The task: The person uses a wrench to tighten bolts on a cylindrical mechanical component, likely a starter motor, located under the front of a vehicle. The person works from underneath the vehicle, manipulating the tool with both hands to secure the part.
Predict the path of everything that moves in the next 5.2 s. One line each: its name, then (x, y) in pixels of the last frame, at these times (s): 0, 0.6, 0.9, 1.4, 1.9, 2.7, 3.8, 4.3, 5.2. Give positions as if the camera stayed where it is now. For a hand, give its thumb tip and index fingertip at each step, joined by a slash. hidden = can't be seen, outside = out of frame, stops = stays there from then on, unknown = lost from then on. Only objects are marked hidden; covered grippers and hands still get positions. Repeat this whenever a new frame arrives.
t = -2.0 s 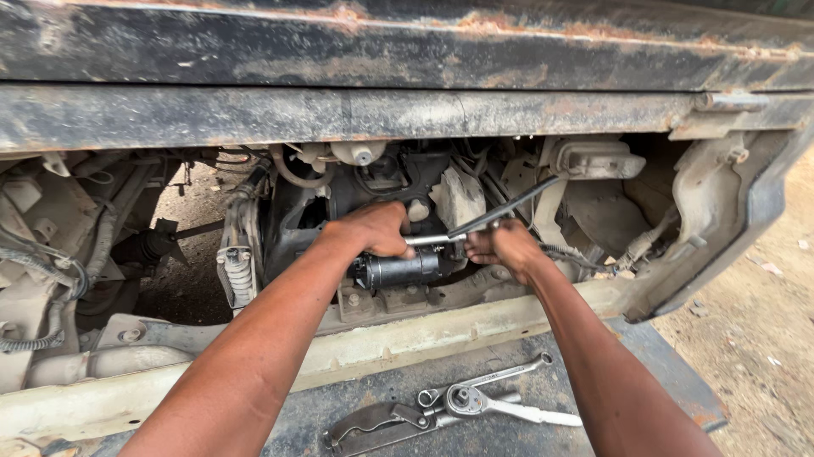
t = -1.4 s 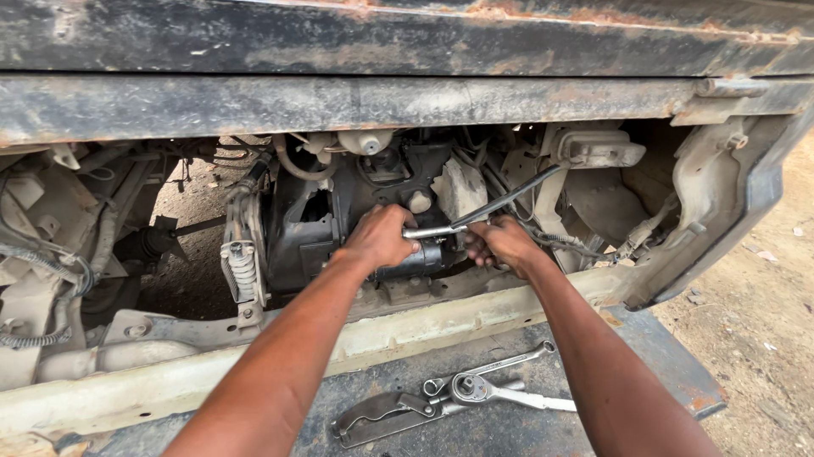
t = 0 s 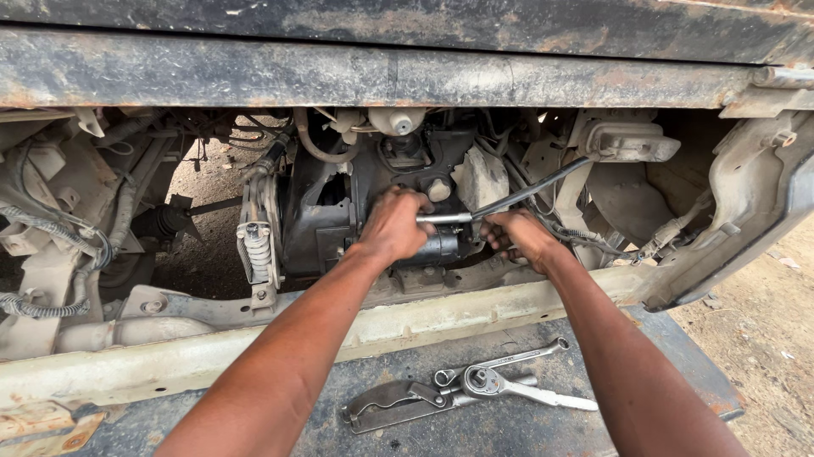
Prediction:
left hand: (422, 234)/(425, 212) (420, 228)/(416, 216) (421, 233)/(419, 217) (429, 236)/(416, 216) (426, 234)/(416, 207) (427, 224)/(410, 208) (417, 226)/(400, 183) (418, 227)/(415, 214) (411, 224)/(415, 202)
right hand: (485, 216)/(483, 234) (487, 214)/(487, 224) (486, 217)/(485, 226) (489, 216)/(486, 235) (480, 217)/(480, 229) (481, 215)/(470, 211) (477, 206)/(467, 207) (473, 219)/(464, 216) (465, 211)/(465, 207)

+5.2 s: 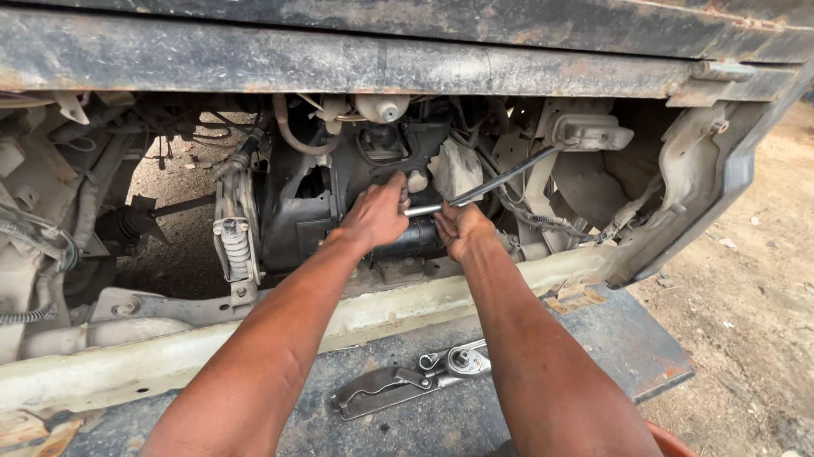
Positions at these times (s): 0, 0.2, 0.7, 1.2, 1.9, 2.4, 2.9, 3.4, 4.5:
left hand: (395, 214)/(399, 194) (406, 221)/(399, 184) (407, 221)/(399, 183) (404, 219)/(393, 183) (402, 215)/(393, 184) (407, 218)/(397, 190) (405, 212)/(397, 192) (404, 216)/(401, 201) (411, 227)/(397, 202)

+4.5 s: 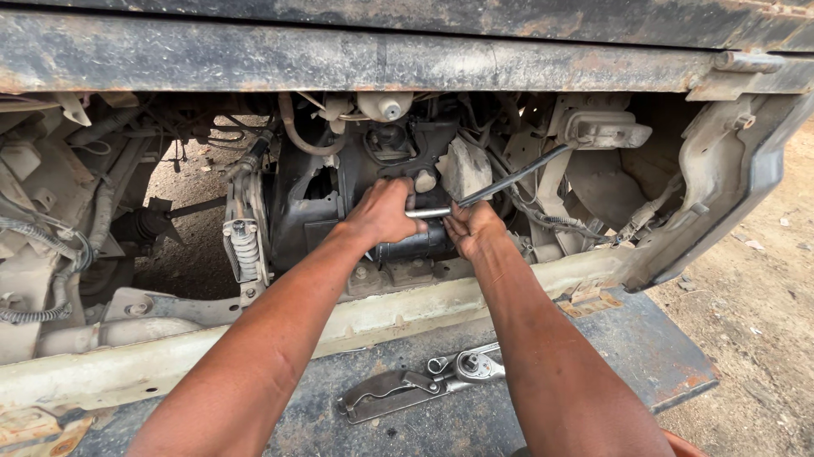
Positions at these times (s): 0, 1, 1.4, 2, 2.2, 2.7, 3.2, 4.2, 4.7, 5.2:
left hand: (420, 229)/(406, 202) (407, 217)/(408, 199) (402, 221)/(403, 211) (406, 218)/(404, 195) (418, 221)/(408, 188) (420, 216)/(403, 183) (415, 217)/(410, 205) (420, 224)/(412, 201) (414, 218)/(411, 203) (417, 228)/(414, 200)
right hand: (455, 207)/(455, 201) (458, 204)/(459, 201) (472, 207)/(460, 202) (472, 206)/(464, 202) (480, 205)/(473, 207) (476, 207)/(488, 195) (477, 213)/(480, 208) (466, 207)/(478, 229) (466, 207)/(462, 224) (477, 202)/(475, 223)

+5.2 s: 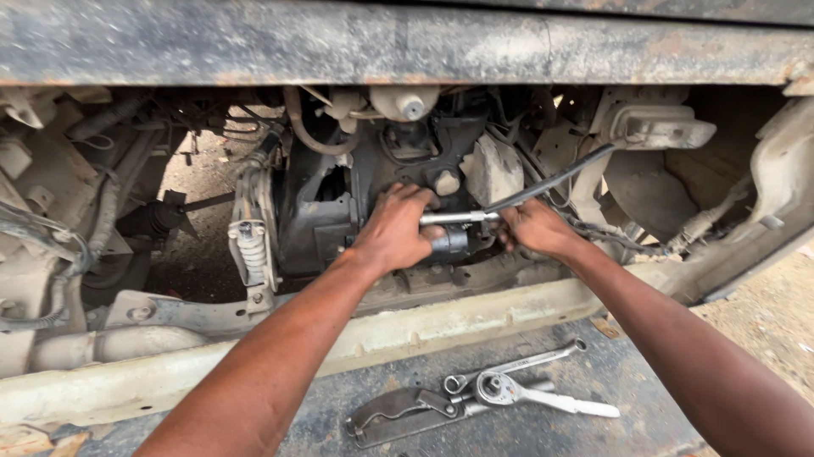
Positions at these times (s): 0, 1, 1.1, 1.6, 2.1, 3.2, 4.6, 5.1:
silver ratchet wrench: (541, 397) (541, 397) (541, 397) (541, 397) (541, 397) (541, 397) (551, 400) (620, 311)
chrome socket extension bar: (452, 218) (451, 215) (451, 217) (442, 213) (435, 215) (440, 219) (466, 236) (463, 234)
left hand: (434, 235)/(432, 204) (425, 237)/(421, 210) (426, 234)/(420, 212) (434, 241)/(421, 198) (375, 242)/(370, 196) (368, 241)/(369, 195) (503, 301)/(487, 273) (487, 290)/(484, 244)
right hand: (501, 207)/(497, 229) (492, 209)/(485, 226) (488, 211)/(484, 229) (493, 210)/(485, 231) (492, 205)/(487, 226) (492, 213)/(491, 216) (544, 413)/(542, 395) (586, 307)/(590, 294)

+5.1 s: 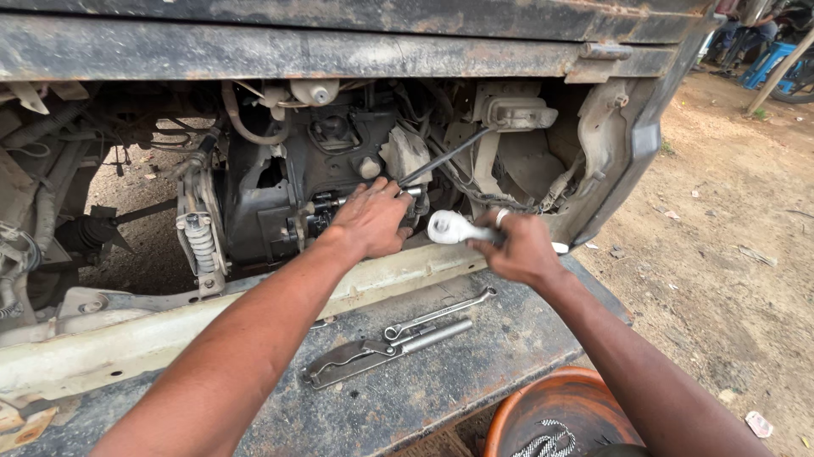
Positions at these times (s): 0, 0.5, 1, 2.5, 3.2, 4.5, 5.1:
silver ratchet wrench: (493, 236) (479, 201) (471, 209) (449, 198) (458, 180) (460, 163) (443, 147)
left hand: (403, 237)/(399, 204) (409, 201)/(403, 183) (413, 217)/(422, 172) (402, 201)/(410, 187) (400, 214)/(397, 210) (393, 201)/(394, 199) (388, 202)/(391, 200)
right hand: (472, 238)/(477, 231) (458, 208)/(469, 197) (452, 196)/(450, 197) (437, 208)/(428, 200) (479, 139)/(476, 129) (473, 138)/(456, 151) (446, 91)/(431, 128)

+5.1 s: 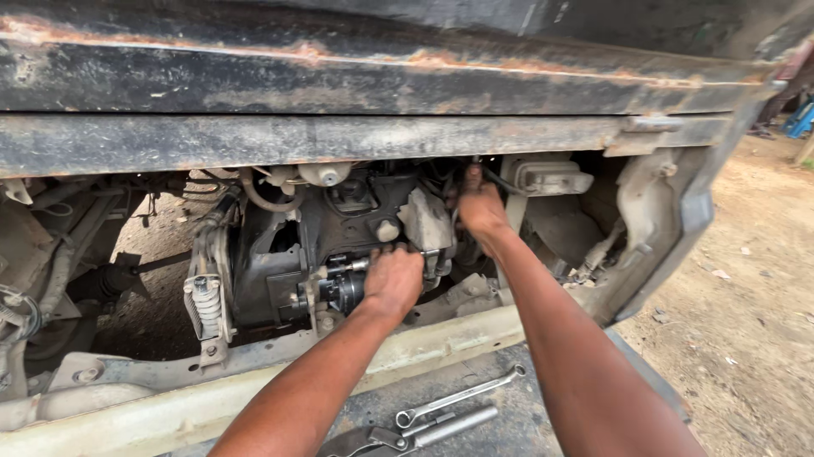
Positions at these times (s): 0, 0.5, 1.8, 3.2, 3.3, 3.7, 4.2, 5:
silver ratchet wrench: (468, 218) (478, 225) (484, 274) (490, 255) (489, 257) (482, 240) (482, 234) (482, 223)
left hand: (407, 274)/(410, 271) (413, 269)/(417, 272) (413, 280)/(409, 273) (422, 283)/(412, 274) (421, 282)/(411, 275) (421, 286)/(413, 276) (426, 286)/(415, 276) (418, 279)/(413, 275)
right hand: (472, 163)/(456, 198) (479, 193)/(479, 213) (483, 278)/(473, 272) (514, 217)/(513, 226) (516, 215)/(517, 233) (499, 177)/(502, 207) (498, 169)/(508, 203) (491, 162)/(516, 157)

